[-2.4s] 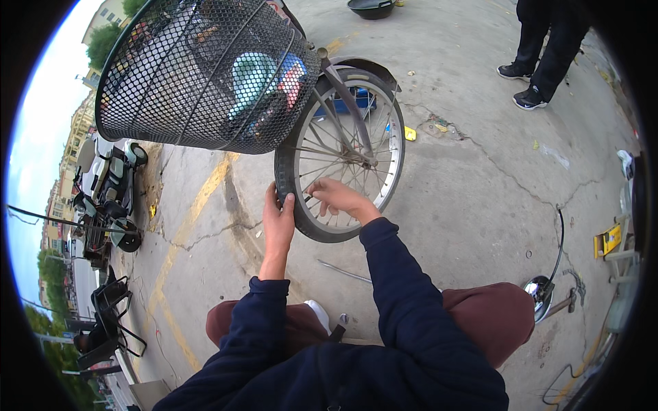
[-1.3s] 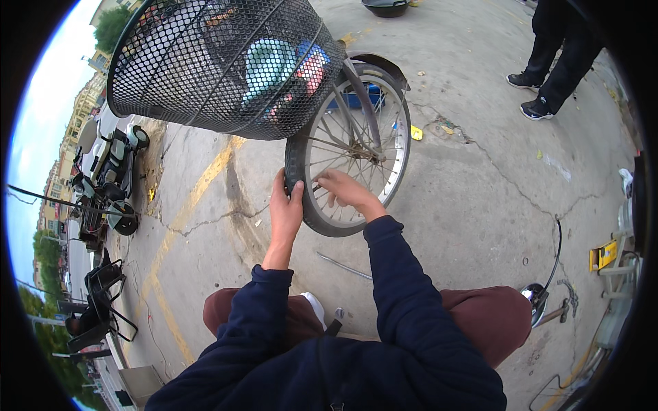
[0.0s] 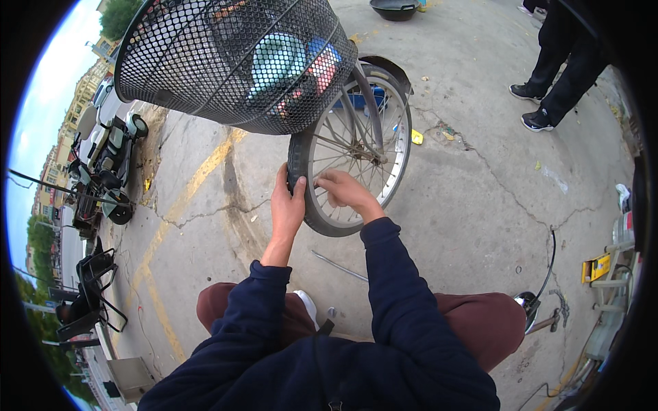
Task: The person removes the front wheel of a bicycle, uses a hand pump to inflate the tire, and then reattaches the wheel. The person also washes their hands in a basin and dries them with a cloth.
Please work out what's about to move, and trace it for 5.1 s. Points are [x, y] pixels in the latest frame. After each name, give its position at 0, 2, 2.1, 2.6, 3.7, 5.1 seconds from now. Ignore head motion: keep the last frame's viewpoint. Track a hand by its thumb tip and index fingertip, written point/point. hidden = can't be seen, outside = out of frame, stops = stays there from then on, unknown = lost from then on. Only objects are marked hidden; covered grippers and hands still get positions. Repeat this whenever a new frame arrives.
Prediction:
tricycle with black mesh basket: [288, 98] [255, 56] [242, 52] [196, 81] [219, 167] [223, 137]
thin metal pry bar: [340, 266] [340, 266] [340, 266] [340, 266] [340, 266] [408, 123]
left hand: [302, 178]/[287, 164] [313, 98]/[320, 89] [295, 90]/[303, 82] [213, 149]/[235, 131] [238, 220]/[236, 203] [209, 263]/[203, 228]
right hand: [319, 175]/[319, 187] [397, 62]/[364, 60] [384, 46]/[349, 49] [274, 106]/[254, 108] [319, 202]/[313, 197] [419, 137]/[419, 137]

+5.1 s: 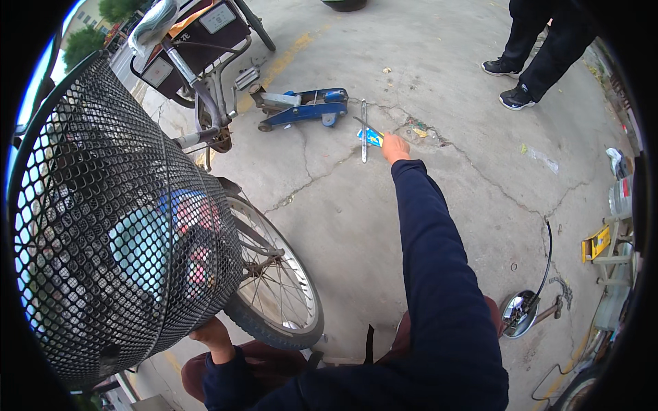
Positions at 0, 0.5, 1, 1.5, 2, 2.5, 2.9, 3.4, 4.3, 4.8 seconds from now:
tricycle with black mesh basket: [164, 200] [168, 204] [173, 196] [177, 196] [175, 198] [174, 199] [168, 206] [171, 194] [150, 193] [141, 194]
thin metal pry bar: [371, 128] [366, 120] [421, 157] [440, 166] [504, 239] [358, 105] [328, 95] [338, 101] [315, 81] [310, 104]
flat silver tire lever: [364, 130] [364, 130] [409, 156] [443, 193] [430, 306] stops
blue and yellow packet: [371, 138] [371, 138] [414, 158] [441, 171] stops
left hand: [182, 337]/[171, 296] [180, 343]/[169, 303] [188, 328]/[186, 291] [184, 325]/[196, 297] [190, 323]/[195, 294] [195, 334]/[175, 297] [209, 328]/[184, 300] [201, 329]/[176, 297] [175, 330]/[163, 310] [169, 347]/[159, 319]
right hand: [386, 142]/[387, 141] [378, 123]/[378, 124] [444, 155]/[441, 152] [464, 154]/[463, 156] [500, 188]/[497, 186] [384, 117]/[382, 116] [324, 111]/[326, 112] [357, 112]/[358, 112] [342, 96]/[343, 96] [333, 112]/[333, 111]

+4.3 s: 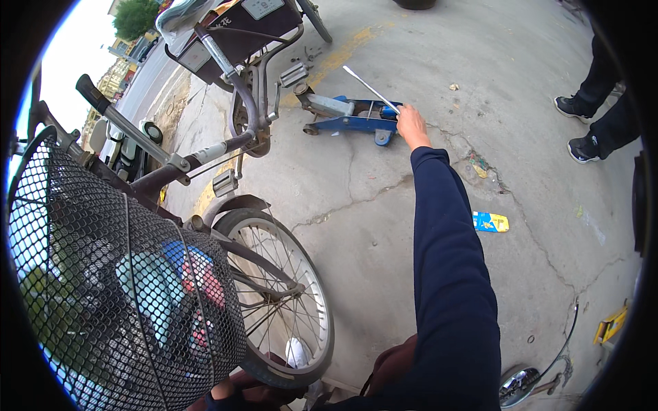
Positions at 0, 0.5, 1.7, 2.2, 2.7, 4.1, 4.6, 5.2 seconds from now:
tricycle with black mesh basket: [170, 200] [161, 200] [175, 248] [209, 191] [213, 171] stops
thin metal pry bar: [372, 89] [363, 115] [499, 365] [489, 359] [490, 358] [476, 378] stops
blue floor jack: [350, 116] [349, 124] [504, 297] stops
left hand: [179, 348]/[171, 322] [171, 363]/[166, 329] [217, 332]/[227, 313] [295, 256]/[287, 240] [315, 354]/[318, 336] outside outside unknown
right hand: [401, 114]/[402, 112] [388, 130]/[389, 128] [471, 389]/[472, 387] [462, 384]/[468, 383] [429, 387]/[444, 381] [477, 401]/[468, 407] unknown

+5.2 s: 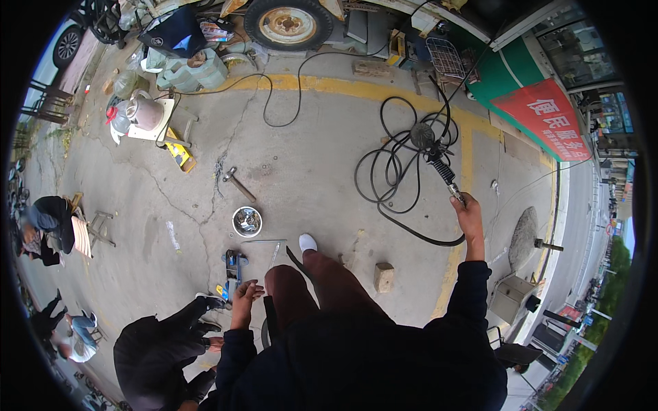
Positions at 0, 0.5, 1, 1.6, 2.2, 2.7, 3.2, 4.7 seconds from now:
tire inflator gauge with black hose: [433, 153] [518, 16] outside outside hidden hidden hidden hidden
left hand: [252, 284]/[257, 282] [235, 178]/[240, 182] [255, 63]/[258, 70] outside/[279, 2] outside outside [191, 7]/[203, 4] [265, 206]/[240, 191]
right hand: [451, 197]/[455, 197] [561, 96]/[563, 92] outside outside outside outside outside outside/[190, 10]

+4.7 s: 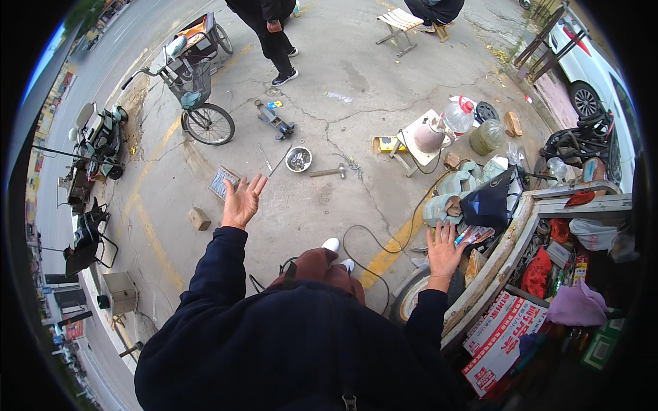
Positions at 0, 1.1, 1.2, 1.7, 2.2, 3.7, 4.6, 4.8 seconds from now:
left hand: [224, 179]/[251, 171] [236, 115]/[239, 128] [236, 113]/[235, 128] [282, 47]/[272, 63] [299, 13]/[300, 20] outside [289, 1]/[291, 6] [278, 14]/[279, 17]
right hand: [468, 241]/[452, 222] [434, 102]/[420, 102] [430, 93]/[419, 94] [426, 42]/[421, 41] [420, 6]/[417, 6] outside outside [283, 11]/[284, 13]

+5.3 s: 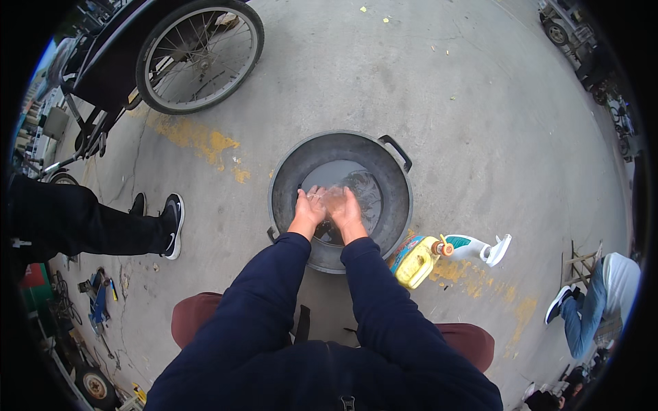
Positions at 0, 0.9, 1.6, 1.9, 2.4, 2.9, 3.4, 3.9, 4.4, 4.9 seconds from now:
left hand: [298, 188]/[316, 185] [332, 183]/[347, 186] [338, 178]/[344, 187] [332, 174]/[345, 175] [344, 196]/[349, 185] [327, 176]/[334, 183] [318, 186]/[329, 191] [333, 172]/[332, 173] [335, 173]/[341, 173] [320, 182]/[340, 182]
right hand: [345, 189]/[334, 188] [361, 179]/[360, 176] [335, 185]/[340, 187] [340, 175]/[342, 176] [348, 176]/[344, 181] [330, 194]/[327, 184] [364, 186]/[364, 182] [364, 181]/[353, 177] [345, 176]/[336, 172] [373, 172]/[369, 173]

